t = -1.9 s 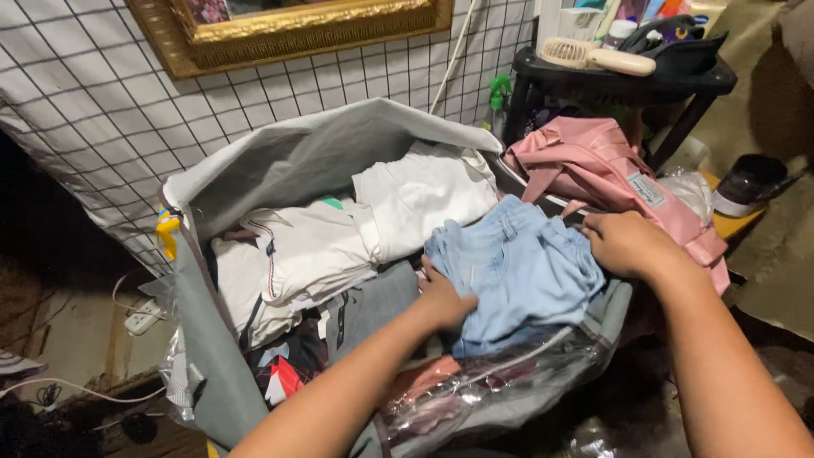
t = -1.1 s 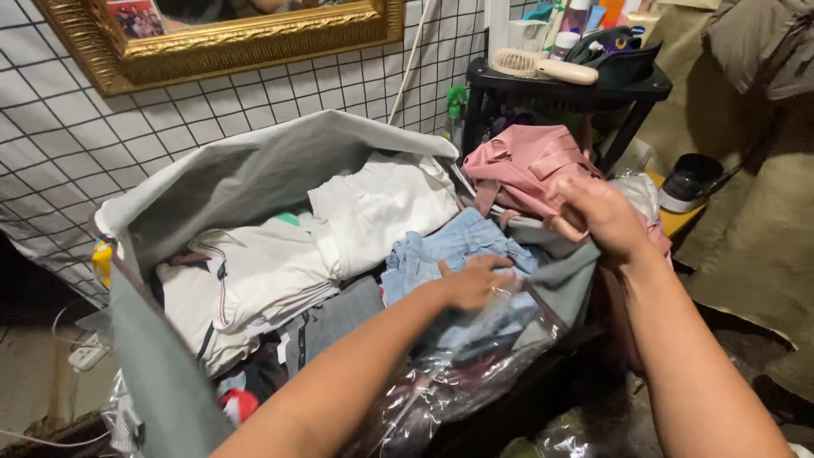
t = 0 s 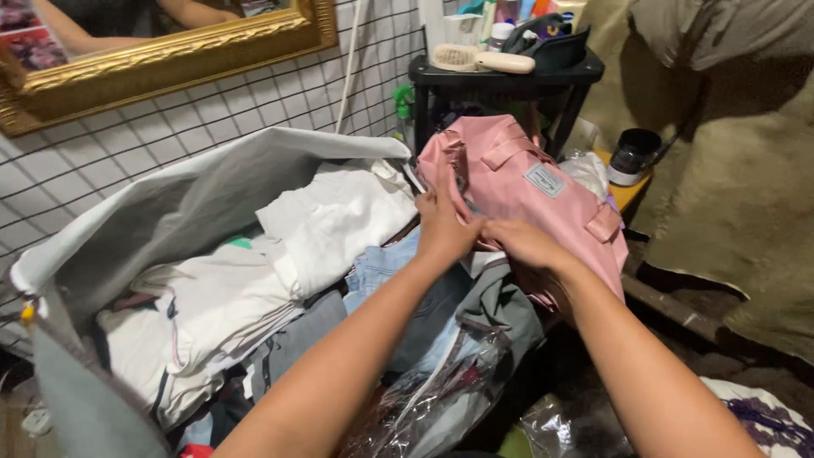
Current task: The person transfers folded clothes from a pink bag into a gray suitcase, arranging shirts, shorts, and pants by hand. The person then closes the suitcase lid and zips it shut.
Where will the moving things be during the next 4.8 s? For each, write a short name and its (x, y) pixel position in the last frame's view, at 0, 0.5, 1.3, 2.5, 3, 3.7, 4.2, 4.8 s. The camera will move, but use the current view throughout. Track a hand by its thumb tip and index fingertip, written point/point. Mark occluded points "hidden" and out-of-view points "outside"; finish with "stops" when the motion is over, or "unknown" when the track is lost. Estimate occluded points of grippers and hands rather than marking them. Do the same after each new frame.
pink duffel bag: (528, 204) (544, 204) (547, 210) (539, 213) stops
dark blue denim shorts: hidden (550, 232) hidden (532, 244) (516, 200) (366, 197) (321, 232) (272, 226)
left hand: (486, 219)/(429, 162) (453, 227)/(441, 196) (439, 192)/(449, 130) (427, 203)/(432, 140) (491, 230)/(501, 129) (318, 202)/(327, 185) (290, 239)/(298, 231) (227, 233)/(234, 218)
right hand: (487, 238)/(474, 242) (600, 178)/(614, 133) (540, 242)/(541, 231) (512, 244)/(511, 218) (514, 207)/(478, 181) (451, 168)/(474, 136) (368, 213)/(381, 177) (322, 207)/(354, 187)

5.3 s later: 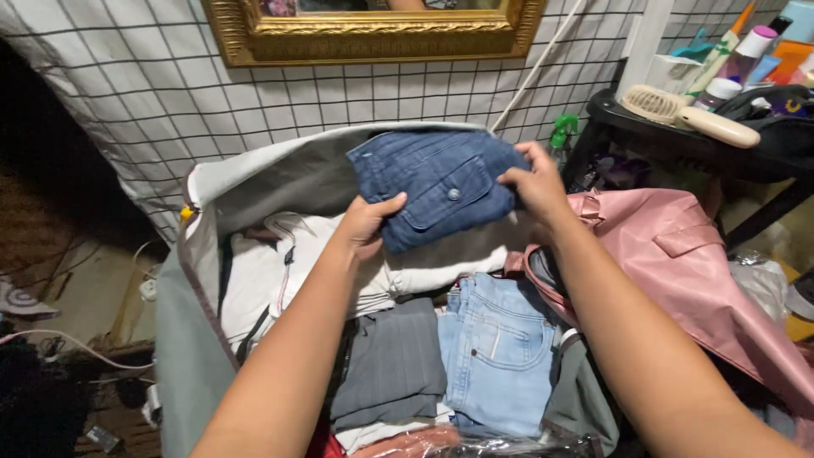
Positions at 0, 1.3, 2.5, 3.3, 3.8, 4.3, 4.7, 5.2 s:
pink duffel bag: (674, 299) (674, 299) (752, 294) (779, 304) (755, 365) (741, 377) (657, 305) outside
dark blue denim shorts: (439, 187) (460, 205) stops
stack of folded white and pale blue clothes: hidden hidden (648, 262) (682, 288) (775, 308) outside outside (718, 304)
left hand: (403, 195)/(407, 179) (465, 217)/(449, 179) (636, 220)/(685, 172) (657, 203)/(686, 199) (636, 221)/(703, 169) (594, 265)/(641, 229) (564, 197)/(561, 216) (654, 212)/(684, 236)
right hand: (498, 181)/(506, 159) (541, 208)/(544, 202) (663, 277)/(663, 268) (677, 270)/(688, 256) (799, 341)/outside outside outside outside/(771, 228)

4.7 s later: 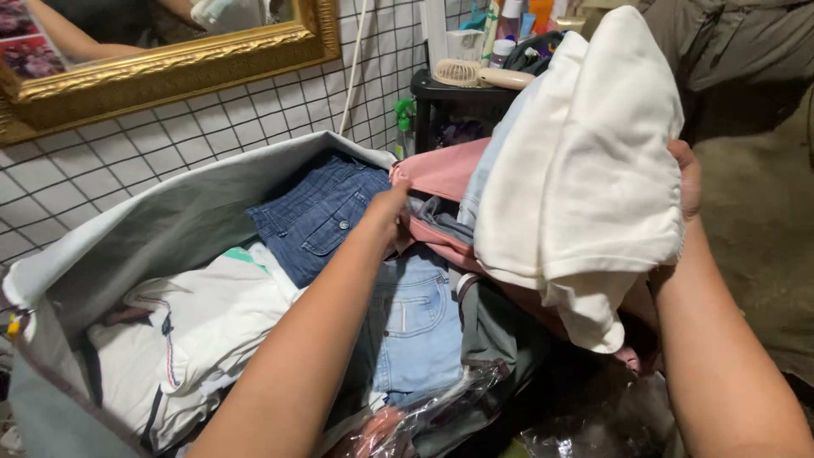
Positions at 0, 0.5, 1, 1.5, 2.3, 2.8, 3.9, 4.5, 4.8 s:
pink duffel bag: (490, 235) (519, 239) stops
stack of folded white and pale blue clothes: (579, 178) (503, 217) (412, 224) (414, 227) (400, 225) (401, 221) (394, 248) (417, 263) (413, 283)
left hand: (405, 176)/(413, 193) (426, 165)/(466, 176) (380, 220)/(389, 211) (353, 240)/(358, 223) (369, 251)/(362, 251) (356, 268)/(368, 250) (415, 363)/(429, 360) (447, 359)/(446, 357) (472, 258)/(474, 251)
right hand: (664, 147)/(623, 130) (556, 156)/(516, 150) (401, 196)/(411, 143) (368, 260)/(381, 209) (427, 193)/(429, 180) (390, 243)/(362, 195) (511, 287)/(500, 271) (510, 246)/(511, 226) (502, 238)/(495, 223)

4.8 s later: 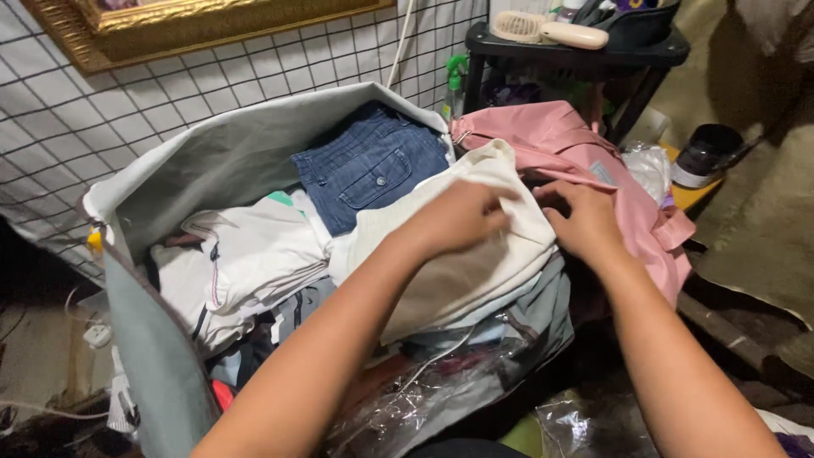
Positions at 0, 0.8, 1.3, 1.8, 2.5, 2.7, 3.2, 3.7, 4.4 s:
pink duffel bag: (579, 191) (591, 175) (608, 203) (688, 252) outside outside outside outside outside
left hand: (510, 228)/(512, 221) (518, 204)/(505, 176) (509, 141)/(461, 100) (558, 150)/(600, 108) (753, 266)/(733, 238) outside outside/(804, 328) (755, 266)/(752, 240) outside
right hand: (543, 211)/(538, 195) (555, 195)/(565, 171) (540, 231)/(535, 225) (808, 221)/(793, 209) outside (808, 370)/(780, 356) (784, 390)/(800, 379) outside outside

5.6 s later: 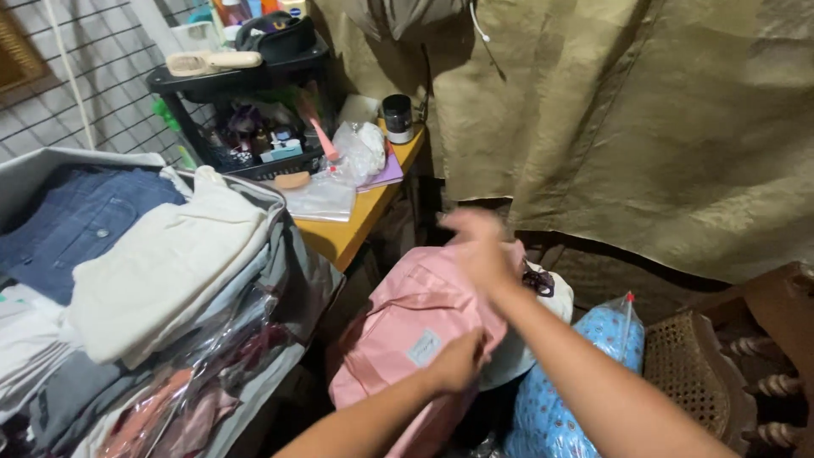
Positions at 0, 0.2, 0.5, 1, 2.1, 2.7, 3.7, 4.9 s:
pink duffel bag: (420, 337) (441, 333) (466, 356) (459, 338) (375, 335) stops
gray fabric suitcase: (134, 318) (134, 318) (134, 318) (134, 318) (134, 318) (119, 349) (85, 325) (68, 342)
left hand: (489, 358)/(483, 343) (504, 378)/(506, 372) (465, 344)/(468, 334) (339, 262)/(341, 249) (143, 267)/(125, 259) (220, 255)/(207, 222) (250, 243)/(257, 212) (257, 216)/(263, 226)
right hand: (459, 246)/(451, 222) (444, 349)/(438, 330) (504, 387)/(477, 355) (439, 333)/(432, 325) (164, 248)/(157, 227) (261, 203)/(273, 195) (245, 168)/(262, 176) (245, 157)/(266, 178)

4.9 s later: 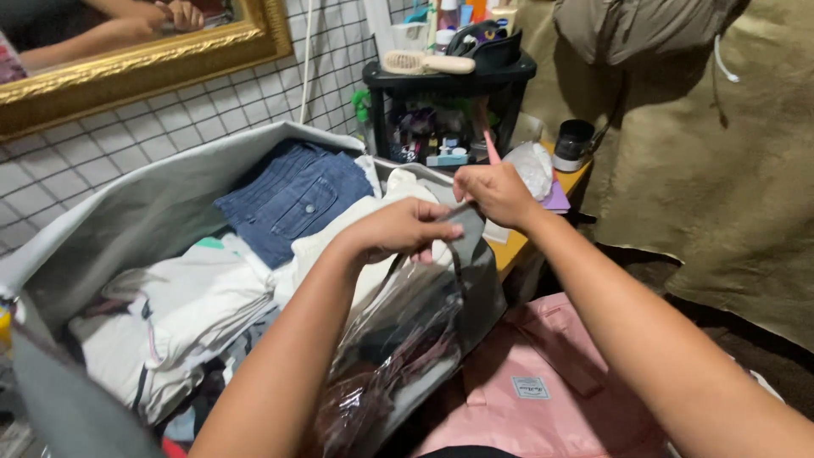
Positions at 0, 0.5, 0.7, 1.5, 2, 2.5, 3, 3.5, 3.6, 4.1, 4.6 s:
gray fabric suitcase: (261, 305) (263, 326) (274, 325) (307, 296) (311, 291) (320, 288) (305, 300) (320, 294) (318, 304) (321, 308) (317, 314)
left hand: (459, 235)/(455, 244) (398, 271)/(392, 275) (374, 277)/(363, 279) (45, 365)/(9, 351) outside (67, 258)/(65, 257) (155, 297)/(178, 301) (111, 251)/(106, 210) (202, 262)/(214, 246) (261, 372)/(276, 366) (210, 403)/(218, 400)
right hand: (459, 173)/(463, 196) (402, 194)/(404, 196) (366, 237)/(379, 240) (227, 339)/(234, 332) (250, 320)/(255, 312) (209, 295)/(206, 294) (198, 183)/(162, 161) (267, 313)/(251, 308) (279, 237)/(269, 233) (322, 257)/(268, 264) (327, 248)/(276, 271)

